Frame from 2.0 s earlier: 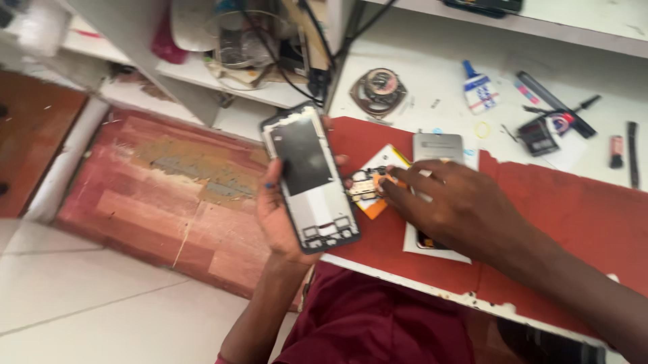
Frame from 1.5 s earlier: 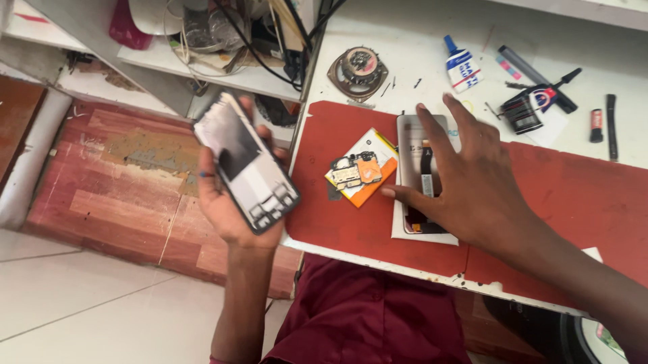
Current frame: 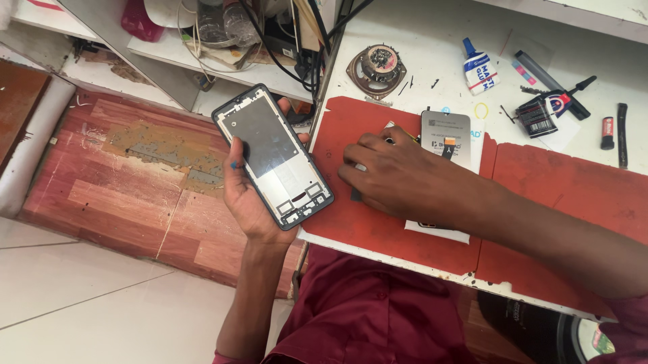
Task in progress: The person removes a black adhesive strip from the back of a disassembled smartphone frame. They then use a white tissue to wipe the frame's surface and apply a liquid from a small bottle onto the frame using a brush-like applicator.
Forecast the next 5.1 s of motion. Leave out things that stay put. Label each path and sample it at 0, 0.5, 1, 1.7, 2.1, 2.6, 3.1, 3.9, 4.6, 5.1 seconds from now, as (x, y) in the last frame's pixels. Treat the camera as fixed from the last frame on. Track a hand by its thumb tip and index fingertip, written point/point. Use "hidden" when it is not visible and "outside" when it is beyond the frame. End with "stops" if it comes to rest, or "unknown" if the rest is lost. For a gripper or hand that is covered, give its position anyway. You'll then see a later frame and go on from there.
black smartphone frame: (272, 157) (274, 156) (277, 155) (278, 156) (274, 156) (338, 169) (358, 172) (353, 172) (387, 194) (404, 185)
left hand: (234, 141)/(261, 101) (236, 141)/(265, 102) (238, 138)/(267, 101) (240, 139)/(268, 102) (235, 141)/(262, 100) (304, 140)/(351, 109) (342, 135)/(384, 138) (334, 140)/(373, 137) (337, 152)/(381, 115) (358, 176)/(395, 130)
right hand: (365, 191)/(364, 179) (360, 197)/(338, 180) (379, 191)/(351, 183) (371, 184)/(377, 181) (370, 184)/(351, 161) (558, 214)/(542, 205) (433, 178)/(470, 180) (425, 175)/(476, 168) (454, 220)/(448, 228) (377, 227)/(391, 201)

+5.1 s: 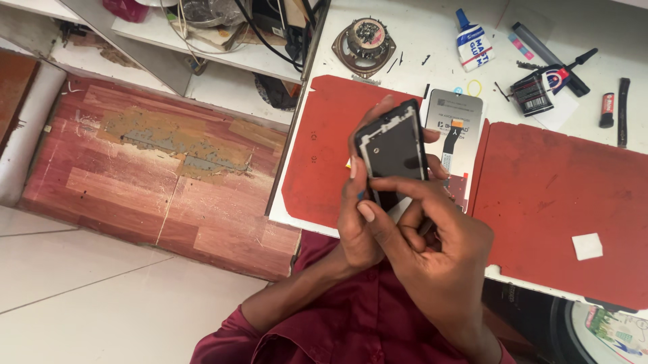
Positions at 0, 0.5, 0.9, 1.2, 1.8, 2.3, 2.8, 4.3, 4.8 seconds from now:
black smartphone frame: (397, 167) (392, 165) (391, 170) (393, 170) (349, 155) (351, 159) (372, 174) (426, 184) (424, 179)
left hand: (348, 159)/(387, 110) (357, 162)/(378, 108) (360, 174)/(376, 112) (350, 175)/(372, 108) (288, 134)/(325, 86) (294, 134)/(328, 89) (320, 157)/(339, 103) (438, 241)/(396, 121) (434, 222)/(391, 115)
right hand: (370, 211)/(384, 185) (374, 209)/(384, 195) (370, 226)/(387, 203) (410, 219)/(419, 209) outside outside (555, 197)/(494, 156) (461, 187)/(460, 186) (391, 186)/(400, 164)

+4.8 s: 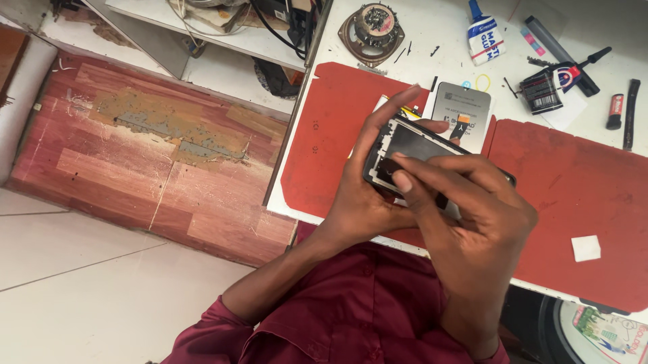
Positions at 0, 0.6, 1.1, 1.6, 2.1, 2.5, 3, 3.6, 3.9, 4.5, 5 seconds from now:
black smartphone frame: (435, 170) (431, 168) (433, 168) (431, 169) (431, 176) (427, 179) (427, 183) stops
small dark scraper blade: (388, 167) (376, 164) (371, 167) (376, 160) (367, 167) (373, 167) (367, 184) (375, 175) (376, 170) (366, 184) (370, 179)
left hand: (444, 214)/(405, 102) (435, 199)/(400, 104) (432, 192)/(404, 106) (436, 200)/(412, 115) (429, 195)/(396, 150) (428, 202)/(392, 157) (428, 205)/(391, 161) (433, 210)/(395, 158) (429, 202)/(389, 163) (423, 215)/(385, 161) (422, 217)/(382, 164)
right hand: (401, 176)/(412, 153) (388, 176)/(396, 158) (382, 178)/(391, 159) (386, 174)/(394, 153) (377, 178)/(383, 161) (378, 179)/(385, 161) (379, 191)/(381, 173) (385, 187)/(392, 170) (380, 189)/(386, 172) (376, 197)/(379, 179) (377, 188)/(382, 172)

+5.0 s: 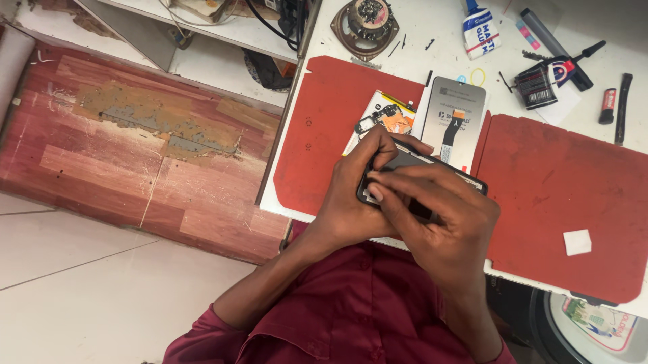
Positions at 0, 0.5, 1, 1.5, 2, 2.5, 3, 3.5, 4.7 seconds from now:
black smartphone frame: (420, 184) (422, 184) (426, 184) (424, 187) (422, 195) (406, 197) (399, 193) (394, 191) (396, 196)
small dark scraper blade: (368, 181) (372, 178) (363, 201) (371, 185) (429, 190) (449, 139) (402, 115) (390, 114) (398, 125)
left hand: (421, 220)/(379, 165) (429, 221)/(388, 163) (419, 221)/(389, 171) (422, 223)/(395, 168) (433, 241)/(407, 131) (379, 149)/(406, 93) (363, 140)/(408, 104) (356, 135)/(401, 89) (375, 135)/(421, 102)
right hand: (375, 191)/(380, 174) (381, 190)/(390, 171) (378, 208)/(375, 189) (378, 196)/(385, 179) (444, 202)/(450, 186) (452, 152)/(469, 129) (405, 129)/(421, 110) (395, 131)/(411, 109) (406, 136)/(417, 112)

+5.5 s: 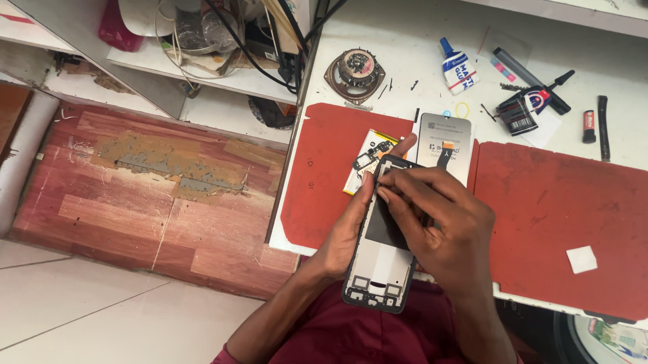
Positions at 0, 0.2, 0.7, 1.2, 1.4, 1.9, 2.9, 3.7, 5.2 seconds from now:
black smartphone frame: (385, 235) (389, 236) (384, 224) (375, 215) (377, 214) (385, 220) (390, 223) (382, 218) (381, 225)
small dark scraper blade: (379, 183) (392, 166) (361, 217) (344, 247) (357, 228) (392, 174) (386, 157) (363, 198) (376, 157)
left hand: (358, 178)/(404, 152) (357, 177)/(407, 158) (359, 171)/(402, 154) (339, 155)/(387, 147) (348, 159)/(396, 151) (350, 164)/(400, 143) (363, 170)/(407, 153) (350, 165)/(398, 172) (353, 168)/(402, 156)
right hand: (388, 188)/(393, 169) (392, 182)/(400, 164) (366, 227)/(369, 211) (350, 264)/(350, 245) (345, 291)/(341, 272) (401, 186)/(408, 167) (387, 168)/(395, 151) (369, 209)/(370, 191) (384, 170)/(392, 152)

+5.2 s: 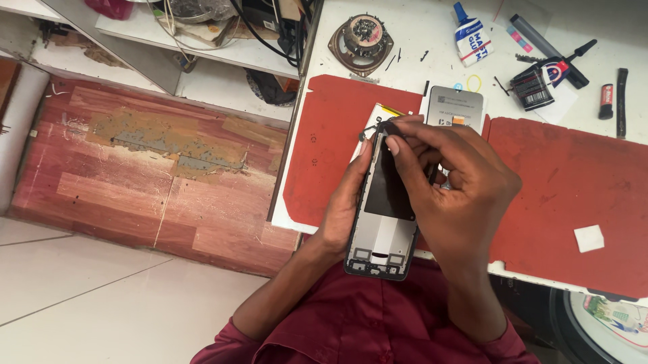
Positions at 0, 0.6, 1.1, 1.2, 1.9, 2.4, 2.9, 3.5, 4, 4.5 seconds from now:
small dark scraper blade: (387, 128) (388, 134) (402, 136) (399, 135) (404, 134) (401, 131) (399, 132) (382, 157) (364, 193) (370, 175)
left hand: (361, 142)/(412, 130) (366, 144)/(416, 136) (372, 151)/(416, 157) (372, 150)/(417, 148) (370, 149)/(421, 159) (367, 144)/(422, 155) (372, 145)/(420, 149) (365, 145)/(412, 142) (363, 143)/(409, 142) (366, 136)/(414, 130)
right hand: (395, 142)/(405, 123) (391, 147)/(400, 126) (405, 150)/(413, 132) (402, 148)/(411, 131) (405, 145)/(412, 126) (406, 143)/(416, 124) (400, 144)/(410, 125) (392, 162)/(398, 141) (375, 198)/(377, 181) (377, 189)/(379, 175)

